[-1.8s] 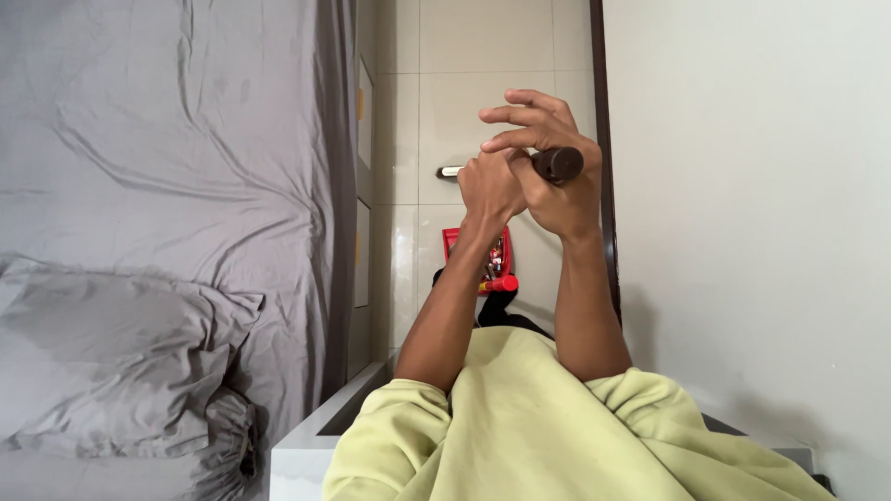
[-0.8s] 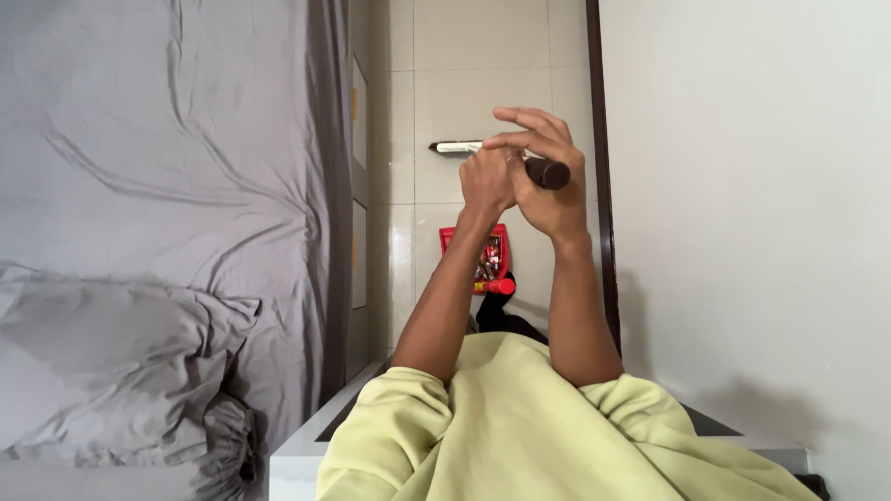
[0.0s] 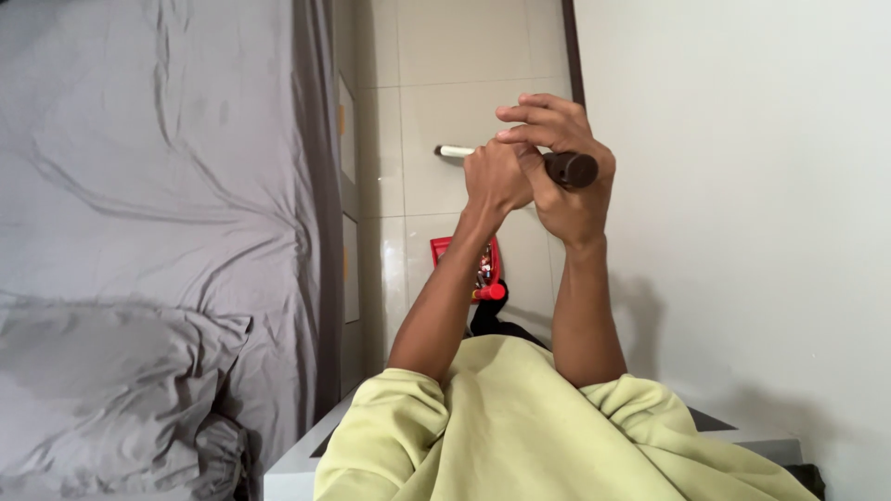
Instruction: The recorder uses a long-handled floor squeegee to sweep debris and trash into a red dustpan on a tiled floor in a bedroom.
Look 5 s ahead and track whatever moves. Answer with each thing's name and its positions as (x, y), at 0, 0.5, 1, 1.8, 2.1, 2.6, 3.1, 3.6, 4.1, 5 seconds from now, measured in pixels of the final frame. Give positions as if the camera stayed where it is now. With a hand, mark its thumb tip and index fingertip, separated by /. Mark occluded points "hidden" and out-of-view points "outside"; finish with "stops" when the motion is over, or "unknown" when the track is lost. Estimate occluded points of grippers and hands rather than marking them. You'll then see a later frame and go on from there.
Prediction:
long-handled white and brown broom: (548, 163) (552, 155) (549, 172) (528, 178) (502, 173) (498, 187) (521, 170) (520, 162) (498, 163) (514, 168)
left hand: (548, 158)/(529, 167) (551, 153)/(536, 158) (537, 171)/(522, 182) (522, 176)/(507, 183) (514, 165)/(496, 168) (506, 180)/(495, 186) (515, 177)/(495, 198) (507, 141)/(494, 166) (497, 155)/(487, 163) (501, 161)/(494, 168)
right hand: (515, 142)/(505, 136) (539, 143)/(527, 128) (534, 153)/(514, 131) (498, 173)/(474, 167) (485, 178)/(456, 169) (482, 187)/(449, 174) (465, 133)/(483, 102) (479, 137)/(465, 131) (479, 154)/(459, 149) (488, 165)/(467, 156)

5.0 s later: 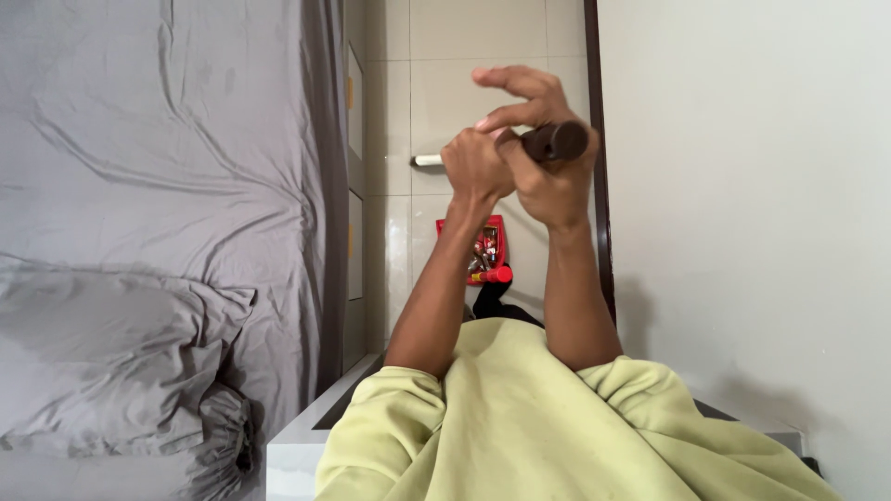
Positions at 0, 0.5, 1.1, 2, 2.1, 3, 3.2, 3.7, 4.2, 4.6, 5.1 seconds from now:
long-handled white and brown broom: (532, 145) (459, 149) (505, 154) (539, 165) (533, 153) (518, 155) (528, 141) (514, 133) (505, 139) (502, 127) (504, 118)
left hand: (517, 138)/(508, 145) (468, 149)/(454, 145) (503, 160)/(503, 153) (548, 159)/(535, 165) (547, 145)/(535, 151) (538, 154)/(519, 160) (543, 150)/(528, 160) (536, 129)/(525, 125) (525, 134)/(510, 130) (525, 127)/(505, 139) (521, 126)/(505, 137)
right hand: (507, 138)/(487, 126) (451, 159)/(432, 144) (505, 164)/(473, 148) (552, 154)/(536, 158) (545, 148)/(530, 151) (520, 120)/(496, 113) (528, 89)/(507, 83) (520, 114)/(501, 109) (510, 114)/(481, 111) (507, 75)/(470, 65) (509, 57)/(470, 40)

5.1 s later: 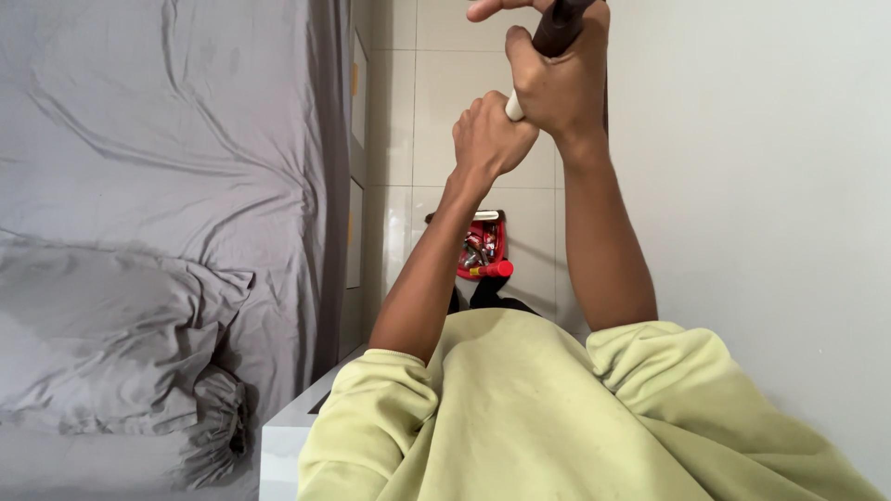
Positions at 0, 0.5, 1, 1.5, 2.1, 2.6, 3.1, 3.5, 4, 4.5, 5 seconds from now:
long-handled white and brown broom: (515, 106) (551, 104) (528, 97) (505, 114) (525, 111) (534, 99) (529, 108) (516, 113) (518, 109) (535, 104) (516, 131)
left hand: (530, 116)/(514, 127) (555, 113)/(543, 133) (530, 114)/(520, 109) (528, 117)/(504, 119) (535, 125)/(524, 136) (538, 113)/(530, 127) (526, 125)/(510, 124) (538, 119)/(512, 123) (548, 115)/(519, 127) (553, 105)/(541, 112) (536, 140)/(534, 128)
right hand: (526, 40)/(489, 20) (559, 31)/(611, 61) (518, 99)/(490, 83) (517, 82)/(479, 68) (538, 58)/(496, 28) (544, 46)/(524, 20) (519, 101)/(491, 88) (529, 72)/(493, 45) (536, 48)/(497, 15) (550, 74)/(525, 67) (524, 115)/(495, 118)

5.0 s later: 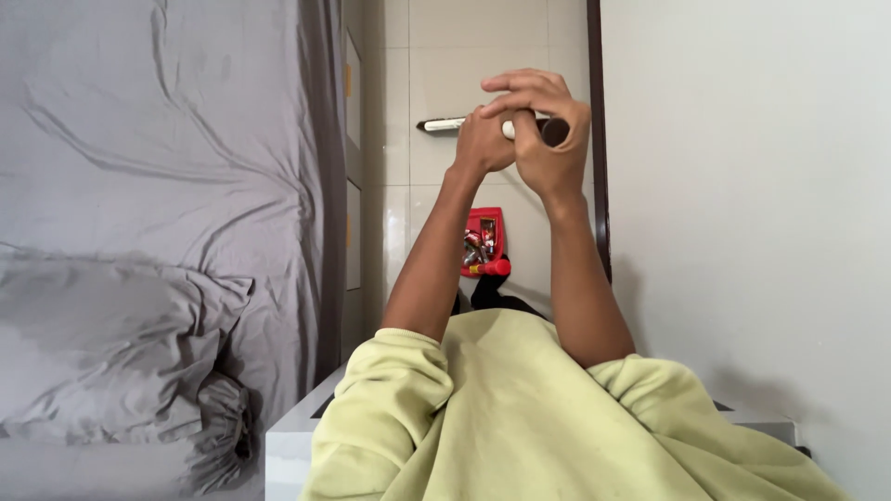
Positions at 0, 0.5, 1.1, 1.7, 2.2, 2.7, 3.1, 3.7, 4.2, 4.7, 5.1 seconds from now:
long-handled white and brown broom: (510, 129) (501, 129) (503, 126) (510, 145) (497, 117) (499, 104) (496, 76) (514, 77) (517, 99) (506, 136) (521, 147)
left hand: (531, 137)/(528, 125) (532, 133)/(507, 134) (526, 127)/(512, 144) (536, 136)/(531, 134) (504, 110)/(499, 100) (508, 114)/(494, 105) (514, 78)/(500, 96) (531, 89)/(518, 109) (533, 99)/(527, 105) (511, 138)/(509, 118) (538, 149)/(521, 145)
right hand: (516, 114)/(487, 118) (516, 79)/(475, 79) (511, 31)/(460, 22) (527, 131)/(472, 119) (475, 110)/(451, 107) (488, 103)/(451, 90) (504, 16)/(462, 4) outside/(537, 11) (536, 62)/(492, 57) (500, 139)/(474, 139) (538, 119)/(513, 132)

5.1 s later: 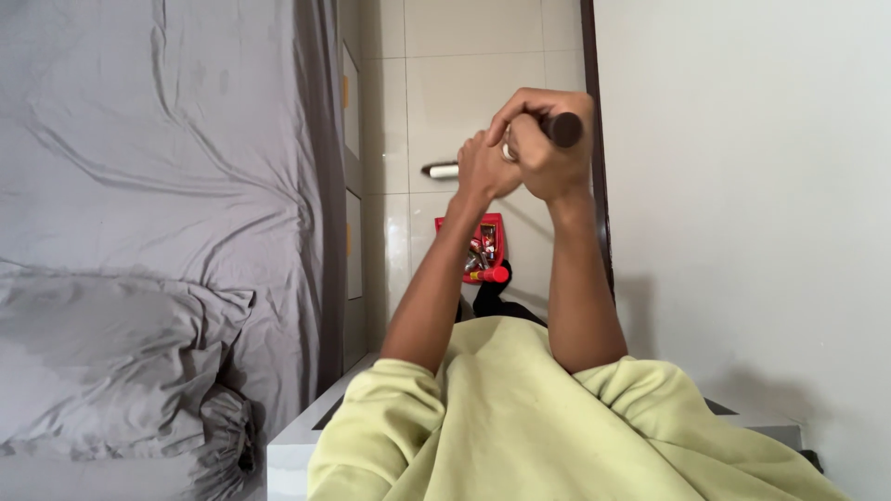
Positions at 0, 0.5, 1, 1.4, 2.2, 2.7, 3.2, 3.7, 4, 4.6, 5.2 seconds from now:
long-handled white and brown broom: (510, 152) (523, 154) (500, 153) (492, 172) (529, 162) (510, 138) (484, 150) (522, 155) (535, 155) (505, 127) (488, 139)
left hand: (529, 152)/(513, 149) (520, 157)/(506, 164) (504, 138)/(491, 129) (499, 155)/(494, 152) (513, 147)/(495, 178) (503, 117)/(493, 129) (488, 137)/(489, 144) (512, 159)/(500, 161) (524, 163)/(507, 173) (510, 120)/(495, 121) (497, 140)/(490, 133)
right hand: (522, 125)/(498, 138) (499, 142)/(462, 131) (485, 150)/(449, 129) (468, 161)/(468, 155) (489, 132)/(487, 165) (490, 123)/(479, 134) (472, 150)/(467, 148) (500, 151)/(493, 169) (500, 141)/(494, 162) (476, 113)/(469, 99) (474, 133)/(453, 116)

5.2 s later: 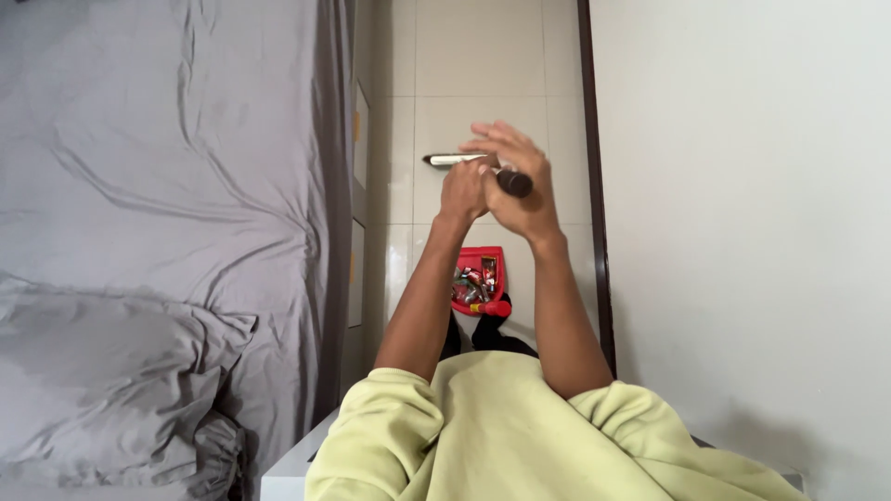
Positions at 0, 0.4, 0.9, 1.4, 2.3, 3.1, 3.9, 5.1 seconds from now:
long-handled white and brown broom: (497, 173) (507, 174) (519, 188) (498, 174) (524, 191) (530, 176) (524, 203) (524, 199)
left hand: (505, 173)/(498, 167) (523, 175)/(515, 176) (532, 185)/(521, 177) (512, 180)/(501, 166) (541, 194)/(529, 194) (529, 156)/(506, 175) (542, 197)/(531, 201) (545, 194)/(530, 203)
right hand: (485, 167)/(466, 151) (512, 117)/(482, 89) (521, 161)/(495, 154) (477, 186)/(463, 175) (509, 135)/(514, 124) (497, 157)/(486, 137) (516, 161)/(500, 158) (518, 146)/(504, 130)

